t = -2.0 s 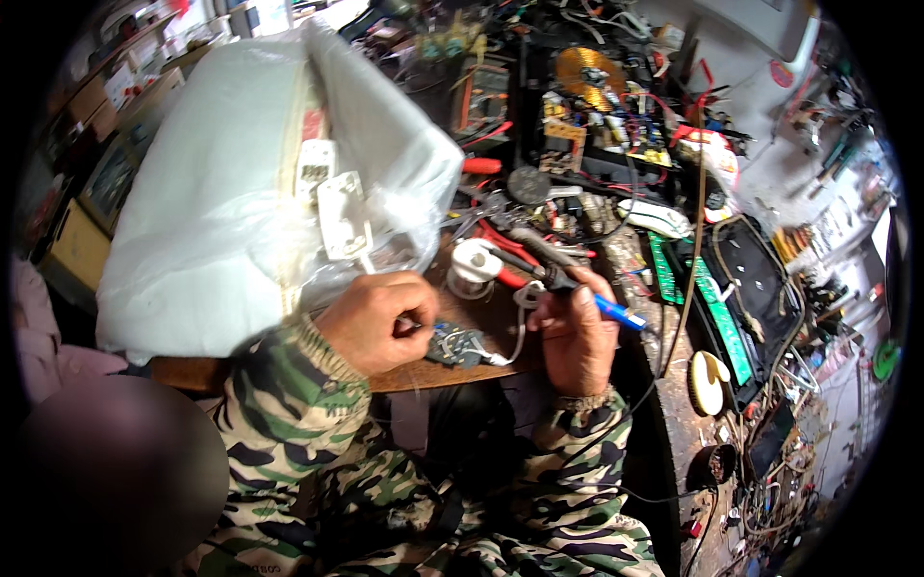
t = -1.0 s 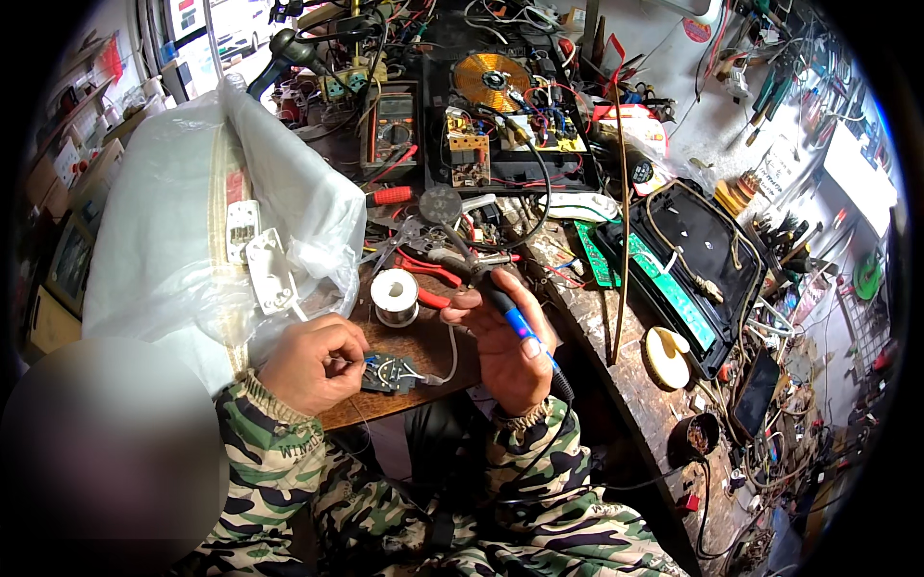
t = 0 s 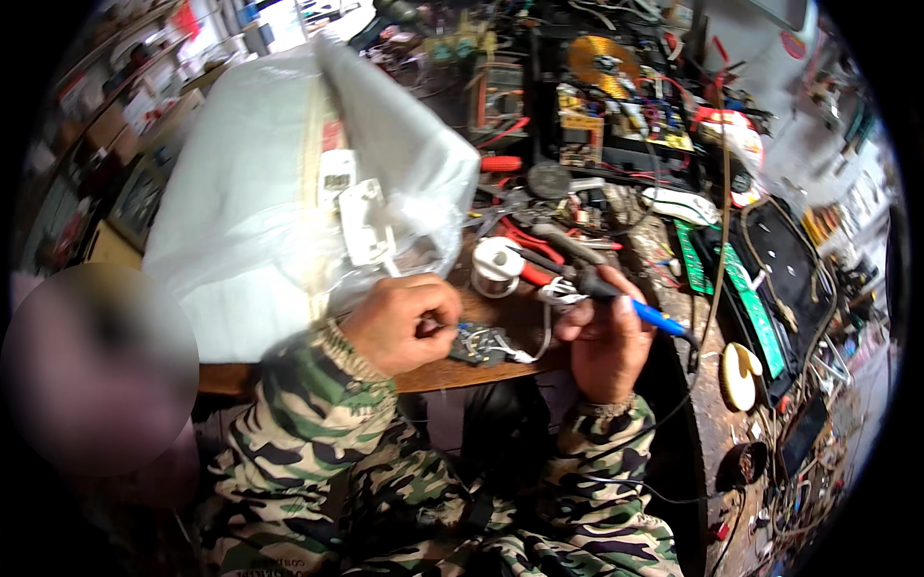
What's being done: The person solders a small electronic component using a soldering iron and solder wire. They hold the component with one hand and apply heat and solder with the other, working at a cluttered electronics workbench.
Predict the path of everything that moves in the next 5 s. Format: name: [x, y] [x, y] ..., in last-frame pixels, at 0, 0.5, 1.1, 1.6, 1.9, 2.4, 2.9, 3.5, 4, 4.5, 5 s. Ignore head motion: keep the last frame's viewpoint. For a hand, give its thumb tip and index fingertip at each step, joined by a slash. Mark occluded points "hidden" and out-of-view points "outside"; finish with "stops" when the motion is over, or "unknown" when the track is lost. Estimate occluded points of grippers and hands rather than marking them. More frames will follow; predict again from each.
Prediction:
blue-handled soldering iron: [606, 293] [578, 300] [563, 287] [558, 283] stops
right hand: [626, 298]/[601, 268] [605, 279]/[577, 291] [586, 259]/[573, 272] [575, 255]/[563, 275] stops

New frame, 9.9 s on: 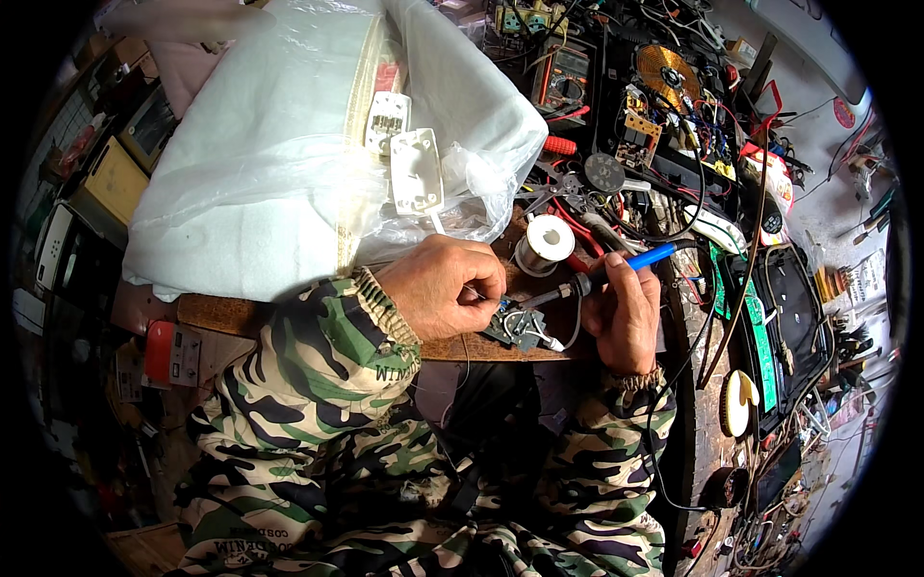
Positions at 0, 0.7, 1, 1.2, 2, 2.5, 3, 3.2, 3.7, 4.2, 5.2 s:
blue-handled soldering iron: [596, 278] [598, 281] [596, 279] [596, 279] [613, 277] [602, 283] [598, 282] [598, 283] [597, 280] [597, 281] [633, 283]
right hand: [617, 255]/[603, 269] [617, 255]/[603, 271] [619, 254]/[604, 268] [618, 255]/[603, 269] [641, 256]/[621, 263] [625, 257]/[611, 267] [621, 256]/[606, 269] [621, 258]/[606, 270] [617, 257]/[606, 268] [617, 257]/[606, 267] [673, 271]/[641, 266]

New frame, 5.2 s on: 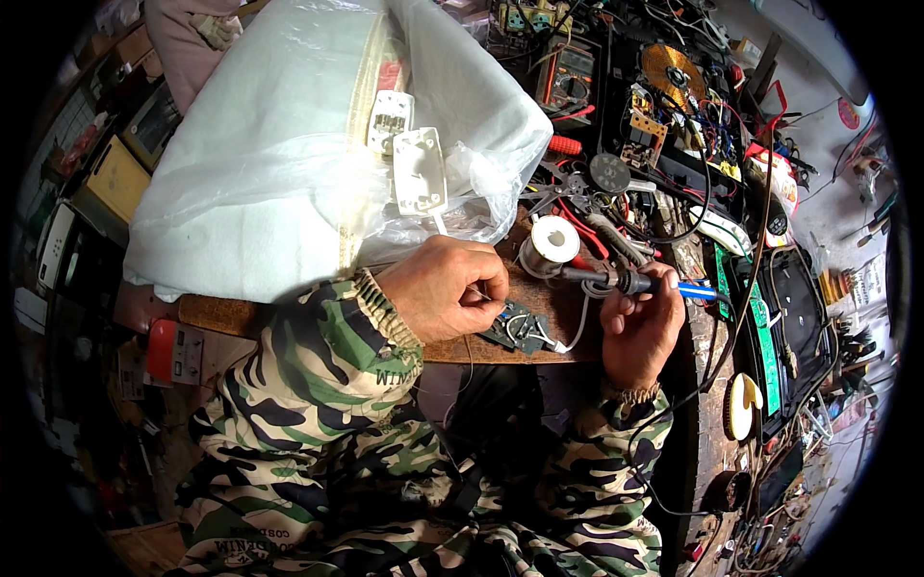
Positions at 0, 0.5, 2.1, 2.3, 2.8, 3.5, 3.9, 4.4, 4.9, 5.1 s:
blue-handled soldering iron: [638, 284] [627, 325] [601, 314] [602, 312] [615, 275] [561, 385] [541, 382] stops
small circuit board with white wires: [517, 329] [517, 326] [535, 300] [532, 299] [529, 273] [519, 281] stops
left hand: [492, 305]/[491, 298] [492, 303]/[491, 295] [488, 290]/[511, 262] [492, 305]/[506, 273] [504, 280]/[494, 275] [498, 287]/[497, 289] [496, 289]/[493, 291] [498, 289]/[503, 286] [494, 291]/[491, 279] [497, 291]/[494, 279]
right hand: [678, 272]/[647, 267] [571, 344]/[614, 316] [572, 329]/[589, 315] [572, 322]/[590, 313] [575, 287]/[604, 265] [542, 409]/[570, 373] [535, 409]/[547, 371] [528, 402]/[549, 372] stops

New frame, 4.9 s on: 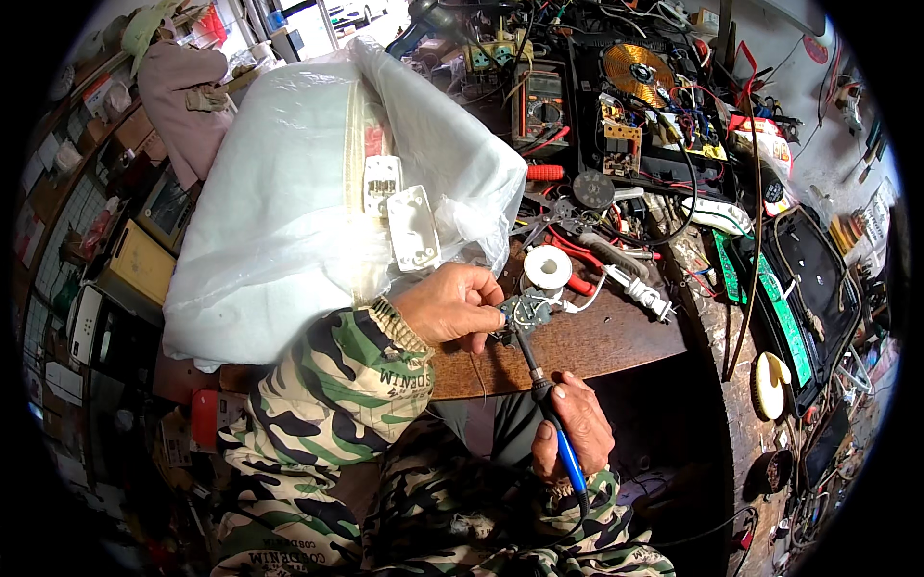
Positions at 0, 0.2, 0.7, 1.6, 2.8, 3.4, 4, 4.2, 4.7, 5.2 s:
blue-handled soldering iron: [547, 402] [548, 401] [545, 401] [543, 402] [542, 405] [538, 404] [627, 315] [585, 274] [605, 273] [606, 268]
small circuit board with white wires: [525, 313] [528, 312] [527, 313] [527, 315] [521, 315] [519, 314] [532, 311] [532, 305] [534, 300] [533, 287]
left hand: [501, 322]/[498, 312] [504, 321]/[501, 311] [501, 323]/[498, 313] [501, 325]/[498, 312] [499, 326]/[508, 309] [498, 331]/[499, 324] [500, 322]/[502, 311] [508, 311]/[507, 295] [512, 316]/[506, 290] [505, 303]/[496, 277]
right hand: [543, 422]/[558, 390] [544, 421]/[558, 389] [542, 419]/[555, 388] [541, 416]/[552, 389] [537, 422]/[547, 394] [537, 422]/[545, 394] [586, 342]/[606, 304] [555, 315]/[566, 271] [570, 305]/[586, 274] [577, 293]/[590, 266]

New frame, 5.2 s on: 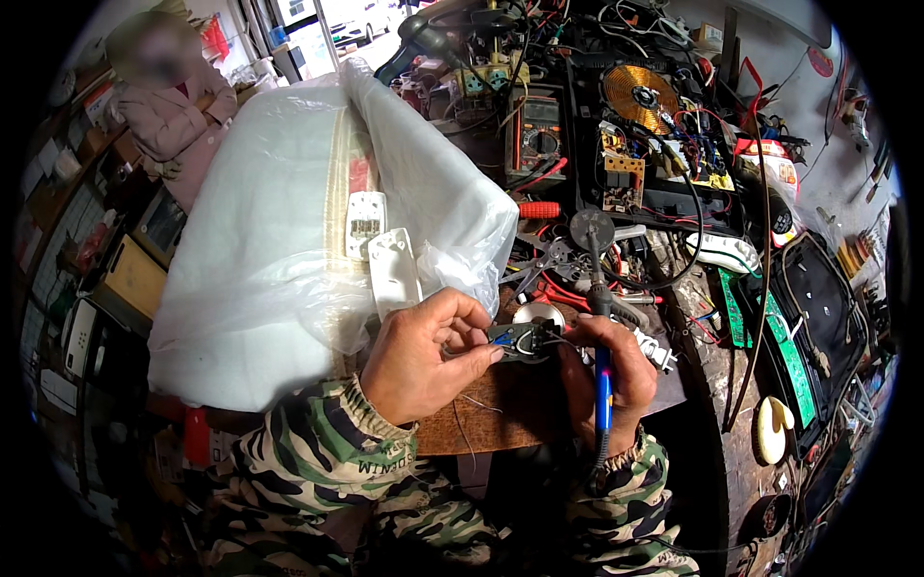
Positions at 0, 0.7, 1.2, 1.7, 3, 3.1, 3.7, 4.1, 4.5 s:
left hand: [491, 356]/[481, 328] [496, 342]/[494, 319] [493, 340]/[494, 319] [494, 340]/[496, 319] [493, 337]/[493, 319] [493, 342]/[495, 320] [488, 354]/[491, 324] [480, 350]/[482, 329] [484, 344]/[480, 328]
right hand: [569, 346]/[584, 319] [568, 338]/[583, 312] [566, 333]/[582, 302] stops

